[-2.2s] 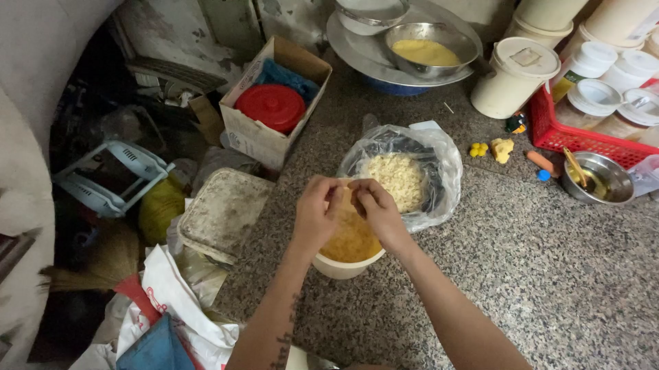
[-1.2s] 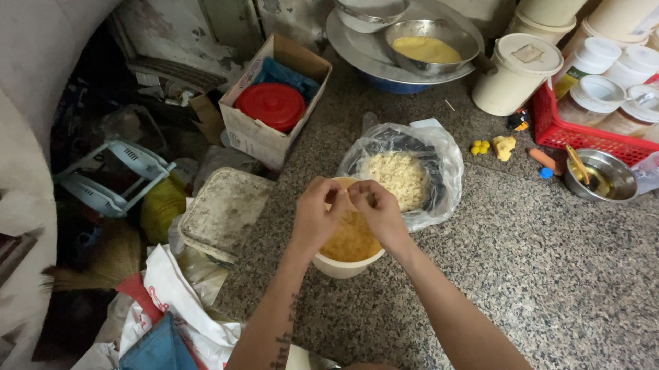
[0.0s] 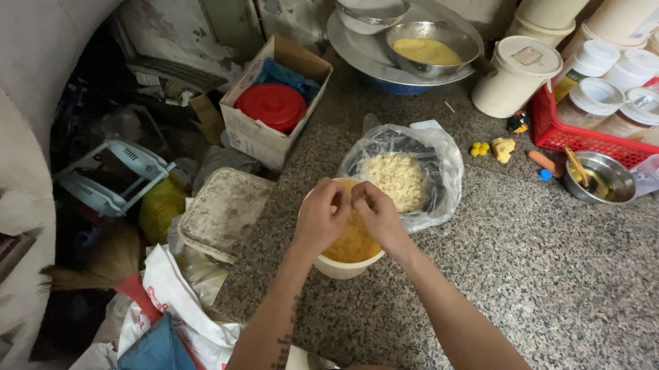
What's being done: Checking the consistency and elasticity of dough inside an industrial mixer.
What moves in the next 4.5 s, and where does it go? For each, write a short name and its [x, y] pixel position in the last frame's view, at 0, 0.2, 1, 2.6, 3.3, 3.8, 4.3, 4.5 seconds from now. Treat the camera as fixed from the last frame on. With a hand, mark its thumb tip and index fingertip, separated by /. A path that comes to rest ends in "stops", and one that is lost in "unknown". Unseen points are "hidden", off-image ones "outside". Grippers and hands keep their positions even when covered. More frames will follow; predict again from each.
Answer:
left hand: [348, 199]/[341, 197] [339, 192]/[334, 188] [327, 193]/[326, 195] unknown
right hand: [355, 200]/[352, 204] [360, 195]/[355, 199] [441, 151]/[420, 165] outside unknown

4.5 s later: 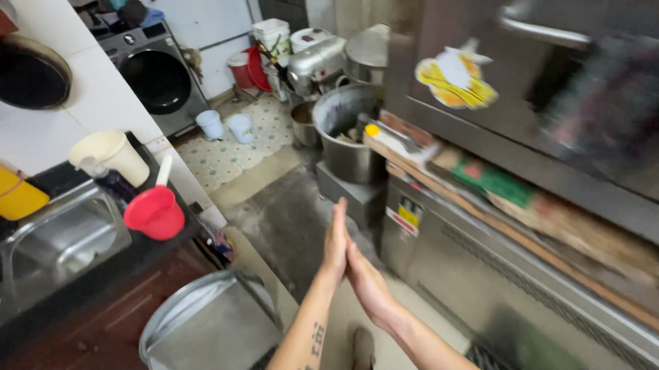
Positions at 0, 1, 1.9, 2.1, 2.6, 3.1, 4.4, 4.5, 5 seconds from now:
pale dough: [348, 136] [348, 136] [349, 146] [351, 150] [356, 156] [364, 168] [360, 166] [358, 162] [345, 141]
left hand: [337, 212]/[345, 203] [265, 111]/[285, 118] [299, 136]/[302, 140] [301, 141]/[304, 146] [304, 141]/[307, 147] [301, 150]/[304, 155] [301, 170]/[304, 175] [299, 175]/[302, 180] [333, 156]/[326, 158]
right hand: [353, 249]/[342, 236] [273, 123]/[274, 113] [340, 156]/[339, 158] [343, 158]/[341, 161] [350, 165]/[346, 170] [354, 178]/[358, 185] [355, 171]/[356, 177] [357, 169]/[358, 174] [352, 151]/[344, 158]

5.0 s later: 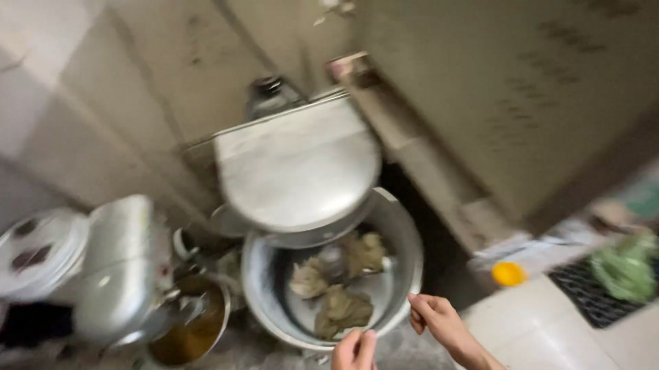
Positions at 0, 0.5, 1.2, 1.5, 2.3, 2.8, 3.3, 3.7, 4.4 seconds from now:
left hand: [370, 335]/[365, 352] outside outside unknown
right hand: [414, 298]/[416, 321] outside outside unknown

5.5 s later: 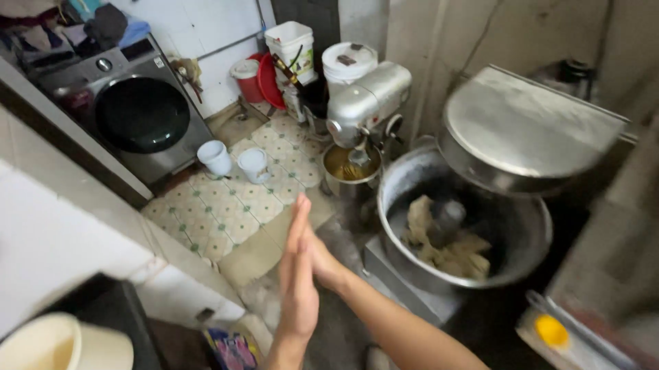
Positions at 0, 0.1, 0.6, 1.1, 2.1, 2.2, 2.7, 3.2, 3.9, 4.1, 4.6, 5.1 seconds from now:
left hand: [299, 239]/[299, 205] [288, 194]/[288, 165] [324, 163]/[324, 157] outside outside outside outside outside outside outside [553, 63]/[573, 61] [448, 104]/[460, 101]
right hand: [297, 232]/[290, 221] [287, 210]/[271, 211] [410, 88]/[425, 91] [637, 75]/[655, 83] [654, 71]/[658, 87] [655, 76]/[656, 92] [652, 68]/[654, 85] [653, 97]/[649, 114] [633, 130]/[628, 145] [617, 130]/[611, 146] [550, 208]/[547, 211] [497, 260]/[487, 257]

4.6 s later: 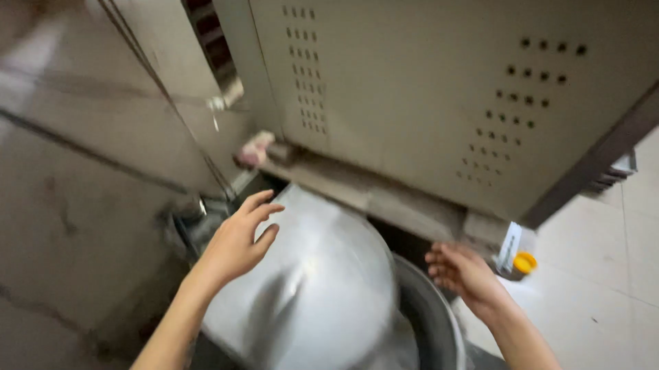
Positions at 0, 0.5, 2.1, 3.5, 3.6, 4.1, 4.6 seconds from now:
left hand: [275, 225]/[279, 205] outside/[333, 366] unknown
right hand: [445, 249]/[433, 250] [496, 299]/[496, 309] outside outside outside outside outside

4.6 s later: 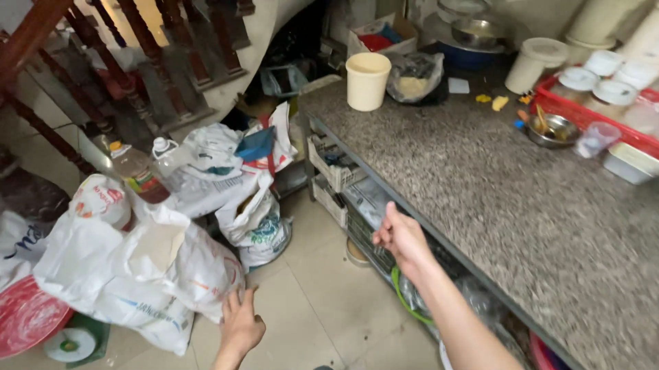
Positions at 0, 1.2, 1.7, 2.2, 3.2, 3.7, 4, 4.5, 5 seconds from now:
left hand: [263, 299]/[257, 298] [296, 199]/[301, 188] [320, 173]/[323, 163] [322, 192]/[318, 179] [297, 168]/[299, 147] [276, 180]/[295, 170] [277, 167]/[276, 147] [302, 163]/[309, 152] [270, 167]/[283, 151]
right hand: [389, 206]/[386, 225] [308, 199]/[305, 192] [329, 188]/[327, 185] [326, 180]/[319, 176] [314, 230]/[316, 216] [296, 197]/[295, 174] [298, 191]/[292, 184] [314, 187]/[308, 183] [299, 190]/[293, 173]

